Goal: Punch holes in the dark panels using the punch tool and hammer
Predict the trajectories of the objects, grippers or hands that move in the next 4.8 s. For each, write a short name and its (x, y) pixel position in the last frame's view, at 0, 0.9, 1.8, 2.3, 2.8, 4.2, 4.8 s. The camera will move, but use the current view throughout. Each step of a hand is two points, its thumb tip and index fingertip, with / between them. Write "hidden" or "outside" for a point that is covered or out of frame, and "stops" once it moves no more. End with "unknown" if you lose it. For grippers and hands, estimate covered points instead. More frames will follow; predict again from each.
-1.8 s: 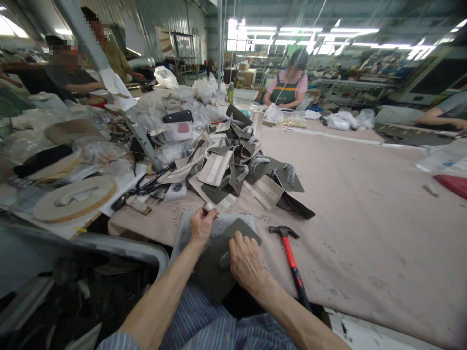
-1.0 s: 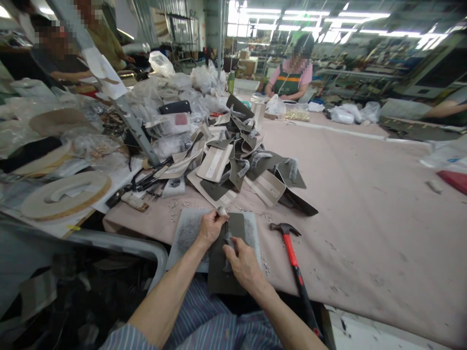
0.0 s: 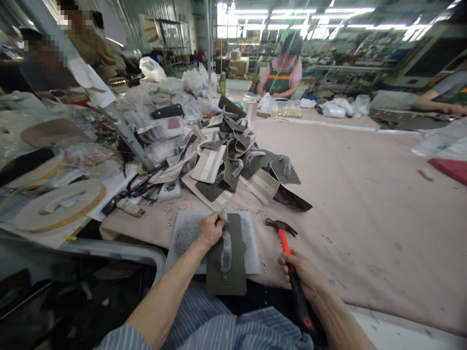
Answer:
red and black claw hammer: (287, 256) (252, 235) (290, 252) (290, 252) (290, 252) (289, 250) (278, 236)
metal punch tool: (223, 217) (226, 220) (211, 209) (211, 211) (210, 213) (216, 211) (220, 215)
dark panel with wrapped handle: (261, 186) (261, 186) (261, 186) (261, 186) (262, 185) (229, 252) (229, 252)
left hand: (225, 220)/(226, 220) (225, 223)/(228, 222) (218, 212)/(216, 216) unknown
right hand: (281, 254)/(284, 258) (254, 241)/(257, 248) (230, 257)/(220, 254) unknown

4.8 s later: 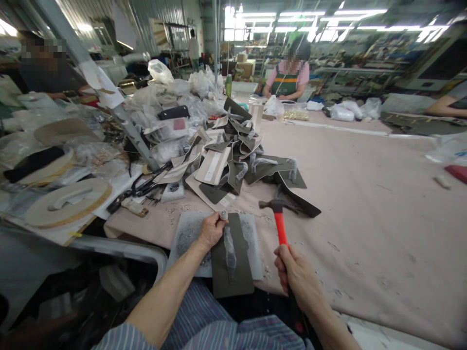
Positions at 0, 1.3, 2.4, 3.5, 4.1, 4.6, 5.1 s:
red and black claw hammer: (282, 241) (253, 230) (261, 224) (296, 264) stops
metal punch tool: (223, 217) (226, 217) (224, 217) (214, 204) (205, 215) (203, 220) (203, 221)
dark panel with wrapped handle: (231, 255) (231, 255) (231, 255) (230, 256) (234, 271) (247, 254) (260, 237)
left hand: (225, 221)/(227, 219) (225, 222)/(228, 220) (227, 222)/(229, 218) (224, 205)/(222, 206) (212, 216)/(210, 216) (210, 222)/(209, 220) (210, 224)/(208, 222)
right hand: (280, 244)/(279, 255) (257, 234)/(262, 242) (260, 232)/(264, 238) (231, 249)/(221, 241) (246, 260)/(239, 253) unknown

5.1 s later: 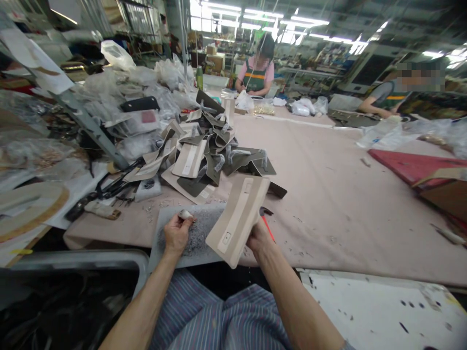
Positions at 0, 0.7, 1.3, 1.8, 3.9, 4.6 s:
red and black claw hammer: (269, 231) (269, 231) (269, 235) (238, 209) (252, 228) (252, 228)
metal punch tool: (184, 215) (196, 208) (199, 212) (204, 215) (189, 208) (188, 208)
dark panel with wrapped handle: (239, 220) (205, 254) (206, 252) (206, 252) hidden hidden
left hand: (191, 216)/(189, 215) (202, 210)/(200, 207) (203, 215)/(204, 213) (204, 220)/(207, 219) (202, 211)/(202, 212) (194, 210)/(192, 211)
right hand: (240, 209)/(239, 217) (205, 240)/(207, 246) (269, 241)/(272, 240) (235, 218)/(239, 226) (212, 203)/(210, 195) unknown

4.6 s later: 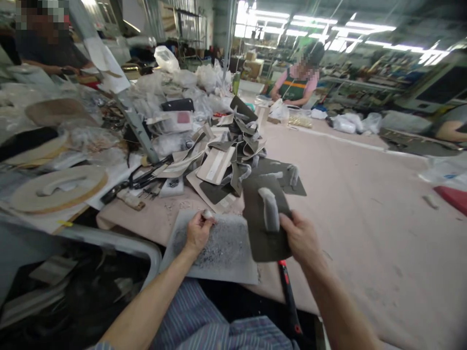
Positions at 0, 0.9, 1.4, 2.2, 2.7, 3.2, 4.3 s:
red and black claw hammer: (285, 277) (285, 277) (286, 261) (309, 216) (274, 258) (285, 263) (282, 259)
metal punch tool: (207, 215) (221, 221) (222, 223) (225, 227) (225, 229) (219, 216) (218, 223)
left hand: (212, 218)/(210, 218) (225, 226)/(225, 225) (225, 228)/(227, 227) (225, 232)/(228, 234) (225, 233)/(229, 234) (224, 222)/(222, 221) (222, 228)/(223, 226)

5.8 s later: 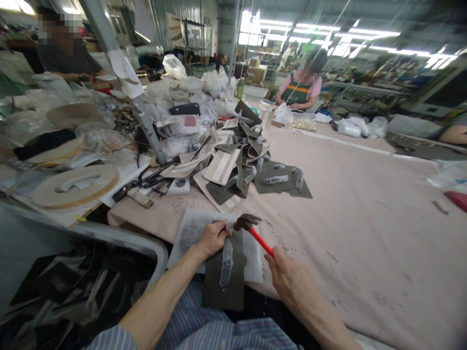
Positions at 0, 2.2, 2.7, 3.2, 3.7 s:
red and black claw hammer: (266, 248) hidden (291, 257) (291, 257) (288, 257)
metal punch tool: (228, 227) (216, 213) (204, 212) (220, 211) (222, 213)
dark panel with wrapped handle: (245, 179) (242, 177) (228, 249) stops
left hand: (228, 230)/(232, 231) (220, 216)/(219, 216) (211, 212)/(209, 211) (225, 215)/(225, 214) (226, 217)/(228, 216)
right hand: (265, 254)/(270, 264) (245, 165)/(247, 167) (227, 256)/(230, 237) (260, 247)/(262, 236) (287, 266)/(289, 266)

